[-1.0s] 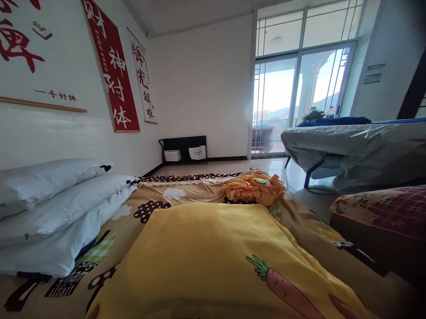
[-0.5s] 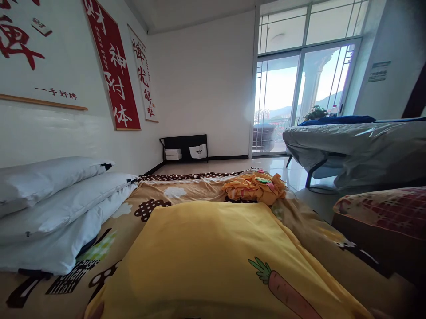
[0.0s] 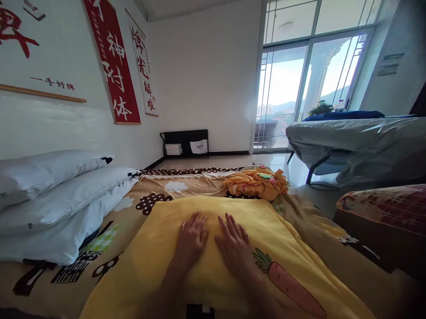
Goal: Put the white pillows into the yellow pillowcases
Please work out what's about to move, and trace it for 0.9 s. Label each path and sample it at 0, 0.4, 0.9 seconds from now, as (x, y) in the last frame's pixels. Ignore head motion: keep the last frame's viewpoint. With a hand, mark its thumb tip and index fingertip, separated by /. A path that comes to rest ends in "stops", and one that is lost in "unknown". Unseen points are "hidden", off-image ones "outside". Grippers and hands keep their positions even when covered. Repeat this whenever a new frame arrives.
left hand: (201, 231)/(203, 217) (169, 247)/(166, 231) (165, 251)/(159, 236)
right hand: (223, 238)/(224, 220) (279, 272)/(272, 254) unknown

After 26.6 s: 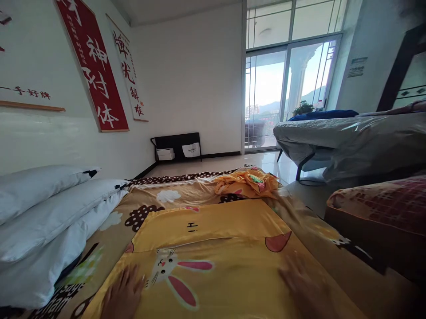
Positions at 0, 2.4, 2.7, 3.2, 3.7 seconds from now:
yellow rabbit-print pillowcase: (213, 261) (213, 261) (213, 264) (213, 246) (213, 241)
left hand: (133, 293)/(144, 278) (136, 307)/(140, 285) (189, 268)/(197, 250) (201, 241)/(203, 235) (200, 224)/(197, 224)

